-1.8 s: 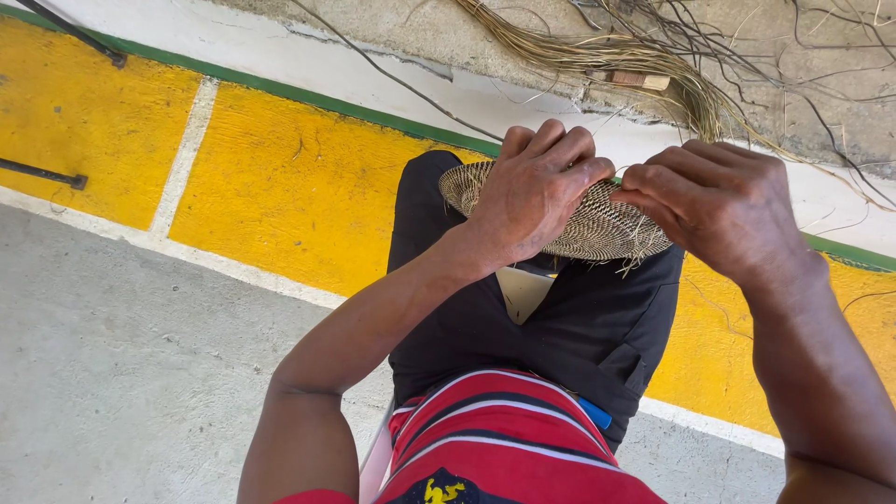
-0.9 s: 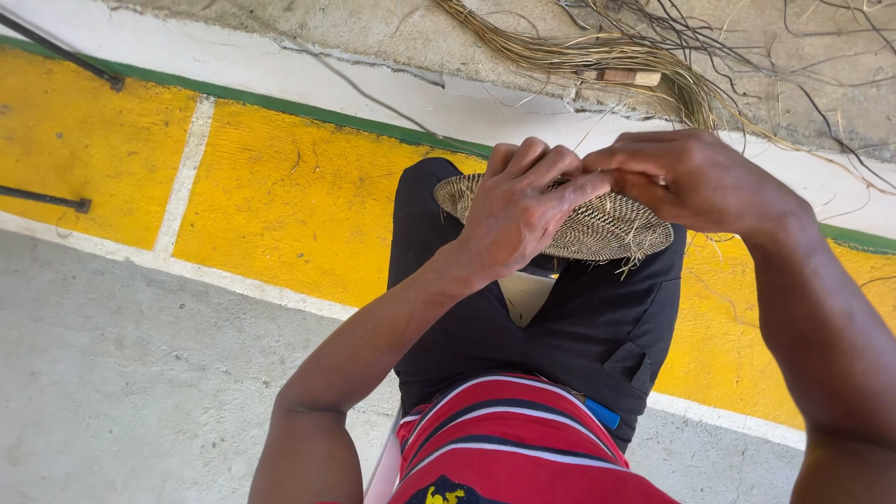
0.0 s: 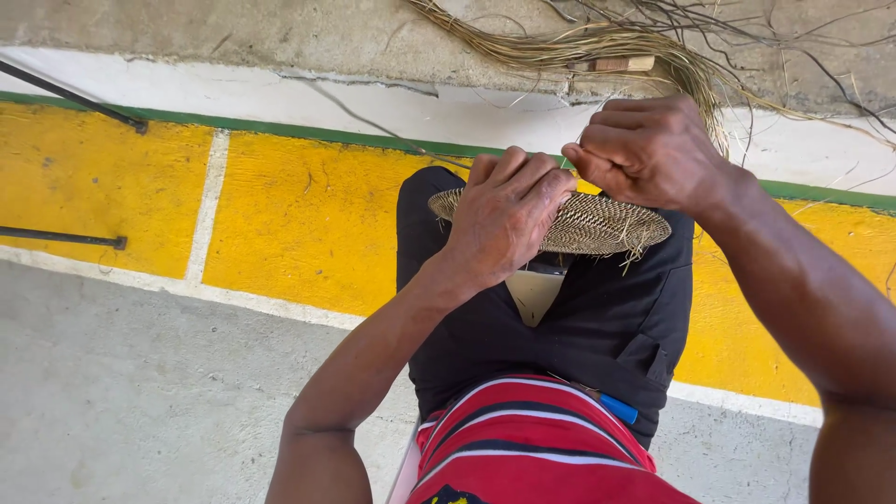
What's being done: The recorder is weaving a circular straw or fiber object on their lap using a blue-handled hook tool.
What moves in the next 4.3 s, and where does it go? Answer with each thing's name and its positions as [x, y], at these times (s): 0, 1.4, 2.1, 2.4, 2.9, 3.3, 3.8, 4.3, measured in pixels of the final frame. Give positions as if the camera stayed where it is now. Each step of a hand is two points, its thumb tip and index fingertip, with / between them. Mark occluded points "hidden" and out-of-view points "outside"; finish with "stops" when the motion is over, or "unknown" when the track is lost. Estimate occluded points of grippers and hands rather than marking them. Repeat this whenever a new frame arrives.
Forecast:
round woven straw mat: [552, 221] [550, 258] [538, 250] [538, 250] [544, 249] [541, 250] stops
left hand: [566, 203]/[568, 180] [535, 264]/[518, 243] [546, 278]/[513, 266] [546, 286]/[529, 260] [559, 268]/[551, 256] [557, 275]/[543, 258] [560, 281]/[538, 269] [541, 278]/[549, 261]
right hand: [575, 152]/[610, 162] [595, 294]/[587, 275] [591, 292]/[585, 275] [591, 293]/[589, 276] [590, 279]/[597, 253] [590, 286]/[585, 266] stops

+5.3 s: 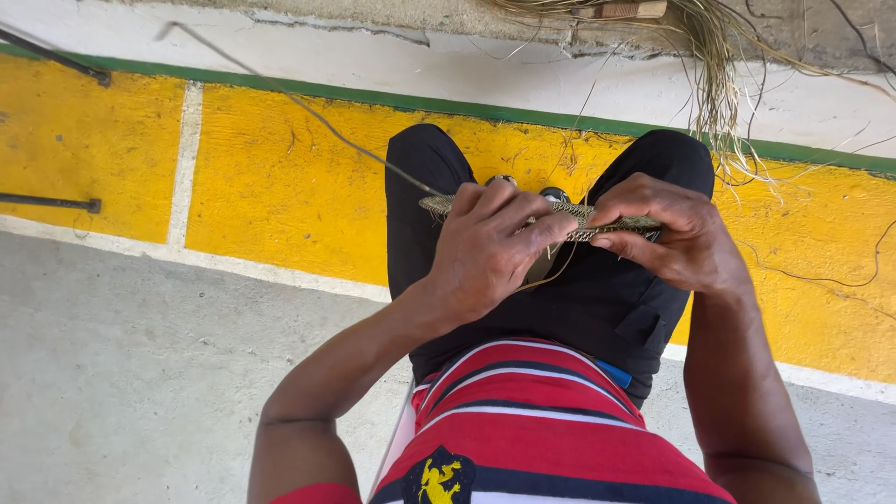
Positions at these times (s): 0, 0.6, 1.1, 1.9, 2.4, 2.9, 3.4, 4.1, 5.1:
round woven straw mat: [543, 220] [540, 199] [545, 177] [543, 175] [551, 191] [548, 191] [544, 181] [550, 172] [562, 166]
left hand: [551, 241]/[570, 221] [565, 189]/[562, 177] [568, 138]/[602, 120] [573, 127]/[607, 104] [567, 178]/[611, 158] [574, 168]/[571, 159] [567, 144]/[568, 131] [565, 136]/[563, 114] [600, 112]/[593, 90]
right hand: [598, 243]/[600, 225] [606, 136]/[627, 175] [617, 166]/[612, 139] [605, 126]/[625, 126] [607, 161]/[589, 139] [596, 144]/[583, 143] [597, 139]/[608, 149] [604, 138]/[592, 118] [630, 131]/[623, 116]

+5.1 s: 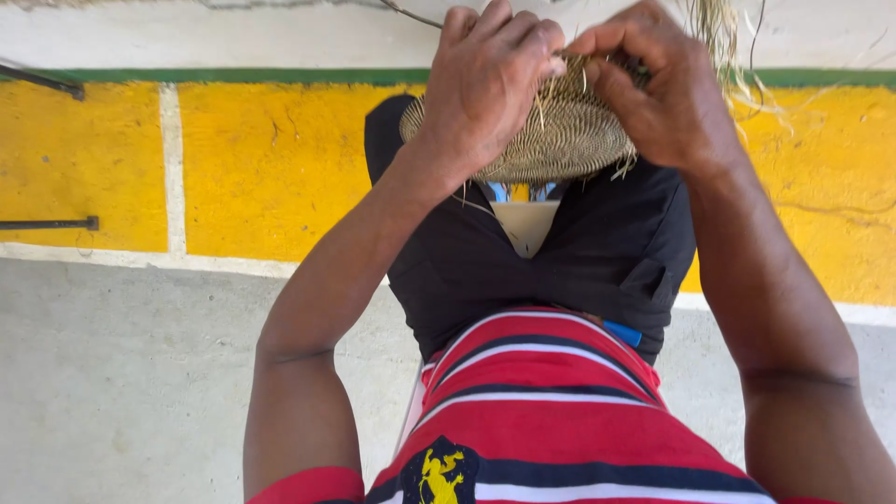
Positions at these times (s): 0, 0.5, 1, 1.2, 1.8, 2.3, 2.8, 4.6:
round woven straw mat: [532, 126] [547, 135] [548, 134] [544, 142] [528, 151] [537, 158] [525, 145] [507, 122]
blue-handled hook tool: [605, 326] [622, 328] [639, 329] [654, 260] [598, 204] [602, 216] [582, 203] [585, 154]
left hand: [564, 65]/[554, 44] [573, 56]/[561, 59] [576, 55]/[566, 56] [569, 82]/[563, 82] [549, 121]/[551, 111] [562, 144]/[562, 137] [534, 137]/[528, 128] [549, 93]/[538, 71]
right hand: [595, 81]/[586, 66] [616, 358]/[599, 337] [632, 350]/[618, 318] [647, 251]/[632, 197] [600, 185]/[590, 141] [600, 191]/[595, 155] [729, 153]/[665, 147] unknown

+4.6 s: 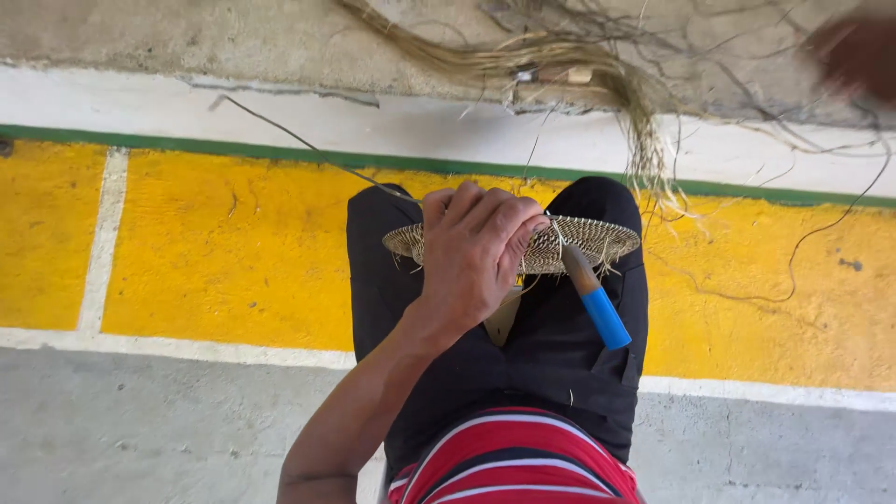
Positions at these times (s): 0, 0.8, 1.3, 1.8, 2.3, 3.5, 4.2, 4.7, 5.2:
round woven straw mat: [512, 245] [510, 274] [506, 281] [515, 268] [530, 250] [514, 231] [521, 272] [533, 280] [538, 282]
blue-handled hook tool: [592, 291] [579, 301] [573, 303] [583, 290] [579, 327] [575, 294] [587, 315] [600, 320] [606, 328]
small wooden-handled knife: [557, 74] [557, 74] [557, 74] [557, 74] [557, 74] outside [603, 164] [591, 206] [599, 194]
long thin straw strand: hidden [604, 260] [609, 267] [600, 291] [580, 273] [578, 244] [607, 286] [617, 293] [626, 300]
left hand: [548, 224]/[541, 208] [557, 236]/[552, 209] [540, 214]/[532, 208] [534, 199]/[532, 200] [528, 236]/[520, 227] [499, 188]/[509, 190] [530, 200]/[539, 206] [543, 215]/[548, 235] [550, 227]/[553, 245]

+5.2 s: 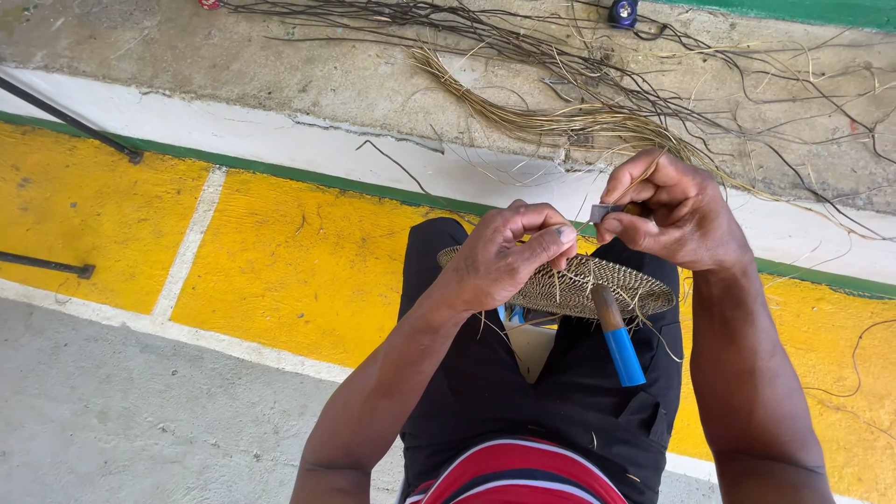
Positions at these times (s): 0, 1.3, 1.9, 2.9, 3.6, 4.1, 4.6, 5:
round woven straw mat: [557, 281] [556, 289] [559, 288] [562, 293] [562, 291] [564, 283] [550, 269] [534, 280]
blue-handled hook tool: [615, 329] [608, 336] [612, 340] [607, 348] [606, 348] [608, 348] [586, 345] [581, 339]
small wooden-handled knife: [619, 214] [614, 218] [630, 218] [604, 233] [622, 224] [673, 141] [614, 163] [603, 163]
long thin straw strand: [634, 305] [632, 316] [635, 317] [637, 338] [632, 347] [625, 348] [592, 323] [602, 337]
left hand: [573, 232]/[574, 253] [568, 236]/[570, 243] [571, 241]/[572, 250] [581, 237]/[567, 241] [581, 238]/[567, 247] [576, 240]/[568, 249] [555, 255]/[552, 252] [569, 248]/[563, 242]
right hand: [612, 224]/[612, 194] [609, 223]/[607, 198] [630, 223]/[624, 197] [609, 239]/[593, 223] [626, 230]/[616, 195] [665, 145]/[667, 133] [584, 166]/[581, 157] [615, 195]/[609, 225]

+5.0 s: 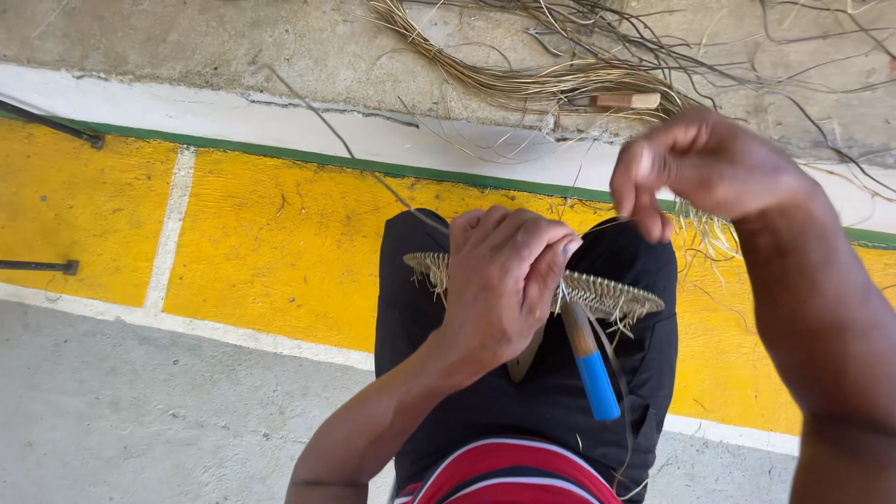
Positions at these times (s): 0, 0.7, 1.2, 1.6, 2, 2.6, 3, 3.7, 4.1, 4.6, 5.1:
round woven straw mat: [533, 287] [542, 312] [554, 309] [550, 302] [548, 307] [533, 295] [533, 306] [515, 322] [523, 324] stops
blue-handled hook tool: [588, 356] [605, 360] [638, 362] [592, 438] [564, 444] stops
long thin straw strand: [613, 357] [657, 332] [685, 315] [636, 364] [774, 401] [666, 287] [671, 284] [659, 351] [670, 365] [670, 390] [701, 399]
left hand: [575, 247]/[568, 238] [574, 300]/[571, 280] [626, 300]/[607, 273] [615, 276]/[597, 258] [583, 273]/[579, 267] [571, 273]/[564, 256] [563, 286]/[556, 271] [497, 345]/[480, 324] [509, 364]/[482, 336] [525, 363]/[498, 336] [538, 366]/[521, 344]
right hand: [635, 163]/[626, 197] [830, 277]/[791, 292] [665, 348]/[656, 340] [598, 438]/[601, 428] [685, 399]/[701, 395] [590, 287]/[601, 294] [592, 296]/[612, 300] [585, 359]/[580, 351] [585, 363]/[575, 347] [588, 377]/[574, 361] [588, 369]/[577, 355]

